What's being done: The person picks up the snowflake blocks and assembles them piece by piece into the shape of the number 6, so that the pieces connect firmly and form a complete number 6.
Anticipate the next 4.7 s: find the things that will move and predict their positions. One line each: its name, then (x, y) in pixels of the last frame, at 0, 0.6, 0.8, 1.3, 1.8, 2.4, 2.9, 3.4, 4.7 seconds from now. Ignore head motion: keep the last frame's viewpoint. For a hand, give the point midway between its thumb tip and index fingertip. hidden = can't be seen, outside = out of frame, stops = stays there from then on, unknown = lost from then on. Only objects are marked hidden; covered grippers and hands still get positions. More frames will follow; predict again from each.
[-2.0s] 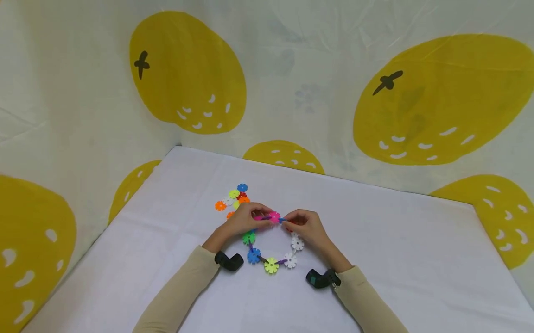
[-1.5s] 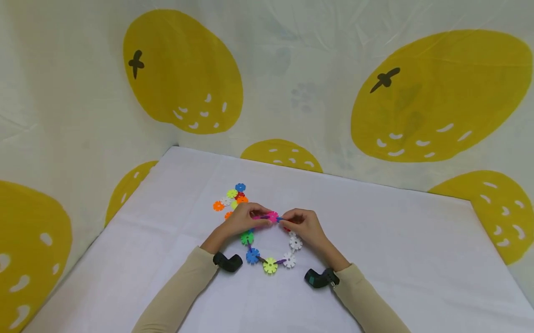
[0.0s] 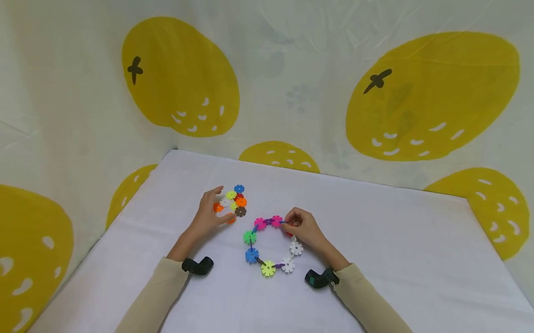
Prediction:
brown snowflake block: (240, 212) (240, 212) (244, 210) (263, 203) (265, 203) (265, 203) (264, 202) (271, 207) (279, 214)
orange snowflake block: (241, 202) (241, 202) (247, 199) (264, 193) stops
yellow snowflake block: (233, 205) (233, 205) (238, 204) (258, 197) stops
red snowflake block: (239, 196) (239, 196) (242, 196) (258, 189) stops
orange snowflake block: (231, 218) (230, 215) (233, 210) (253, 203) stops
orange snowflake block: (218, 207) (222, 208) (228, 206) (251, 196) stops
white snowflake block: (225, 203) (225, 203) (231, 200) (240, 194) (249, 189) stops
left hand: (233, 202) (232, 210) (238, 208) (258, 201) (266, 207) (273, 222) (271, 223) (271, 222) (277, 219)
right hand: (289, 226) (288, 224) (288, 224) (289, 226) (286, 225) (278, 207) (269, 204) (277, 207) (287, 213)

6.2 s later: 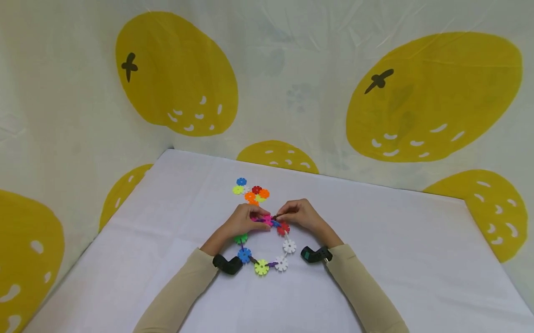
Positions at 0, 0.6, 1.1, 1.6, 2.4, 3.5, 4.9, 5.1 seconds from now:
orange snowflake block: (264, 193) (264, 193) (264, 193) (264, 193) (274, 203) (276, 211) stops
right hand: (283, 218) (283, 209) (275, 199) (268, 194) (280, 199) (283, 208) stops

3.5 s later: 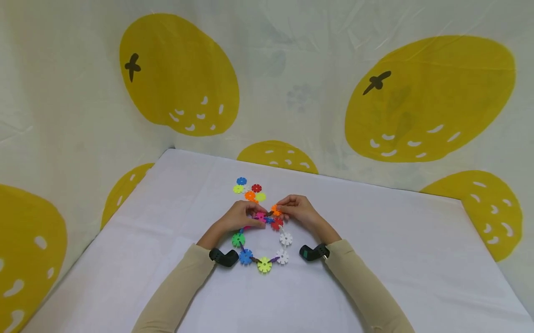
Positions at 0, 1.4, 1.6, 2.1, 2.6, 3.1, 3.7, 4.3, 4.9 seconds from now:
yellow snowflake block: (260, 197) (260, 197) (260, 197) (260, 197) (260, 197) (261, 196) (265, 198) (273, 200) (277, 204)
left hand: (271, 220) (271, 219) (271, 219) (271, 220) (270, 222) (270, 223) (270, 222) (267, 215) (268, 210)
right hand: (282, 207) (281, 207) (281, 206) (280, 206) (274, 198) (267, 196) (273, 198) (281, 200) (286, 204)

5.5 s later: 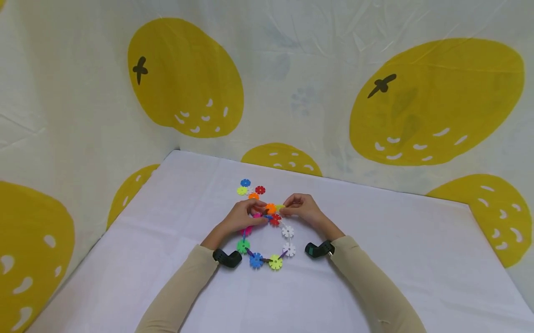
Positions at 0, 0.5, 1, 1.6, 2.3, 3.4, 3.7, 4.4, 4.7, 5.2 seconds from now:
multicolored snowflake block assembly: (265, 238) (265, 238) (266, 240) (267, 245) (267, 249) (267, 251) (266, 250) (266, 249) stops
red snowflake block: (260, 190) (260, 190) (260, 190) (260, 190) (260, 190) (261, 193) (262, 193) (273, 198) (277, 202) (281, 206)
right hand: (288, 209) (285, 210) (284, 210) (279, 211) (271, 195) (268, 195) (267, 194) (277, 194) (281, 198) (287, 203)

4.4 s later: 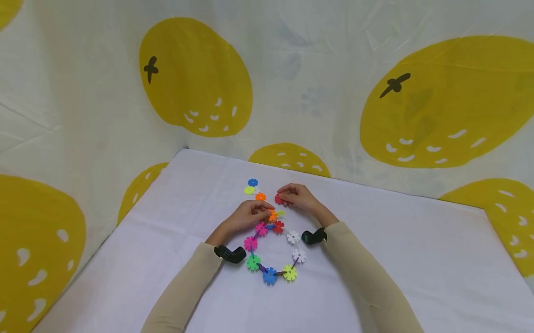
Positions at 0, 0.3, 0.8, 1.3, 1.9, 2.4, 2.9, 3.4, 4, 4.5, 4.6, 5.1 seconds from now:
orange snowflake block: (273, 216) (272, 214) (273, 213) (272, 215) (272, 216) (269, 219) (264, 222) (261, 224) stops
yellow snowflake block: (280, 214) (279, 212) (280, 211) (280, 211) (277, 211) (275, 214) (269, 216) (267, 218) (266, 220) stops
red snowflake block: (280, 199) (285, 203) (289, 207) (288, 208) (285, 210) (282, 212) (278, 213) (275, 215) stops
right hand: (284, 195) (289, 199) (295, 204) (294, 205) (290, 207) (287, 208) (283, 209) (280, 212) (277, 204) (272, 205) stops

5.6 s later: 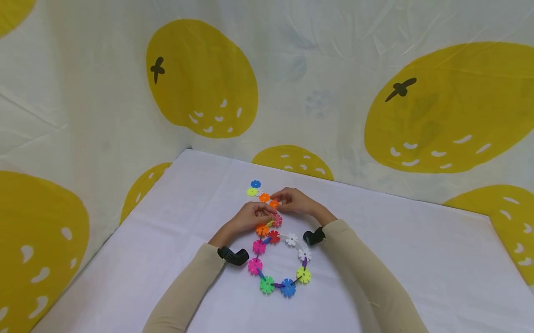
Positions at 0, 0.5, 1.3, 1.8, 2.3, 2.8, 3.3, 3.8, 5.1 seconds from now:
orange snowflake block: (274, 203) (280, 207) (285, 216) (283, 216) stops
orange snowflake block: (264, 197) (264, 197) (264, 197) (264, 197) (264, 197) (264, 197) (264, 197) (265, 197) (281, 204)
right hand: (279, 205) (287, 206) (294, 218) (291, 220) (288, 219) (286, 215) (279, 204) (273, 197) (285, 201)

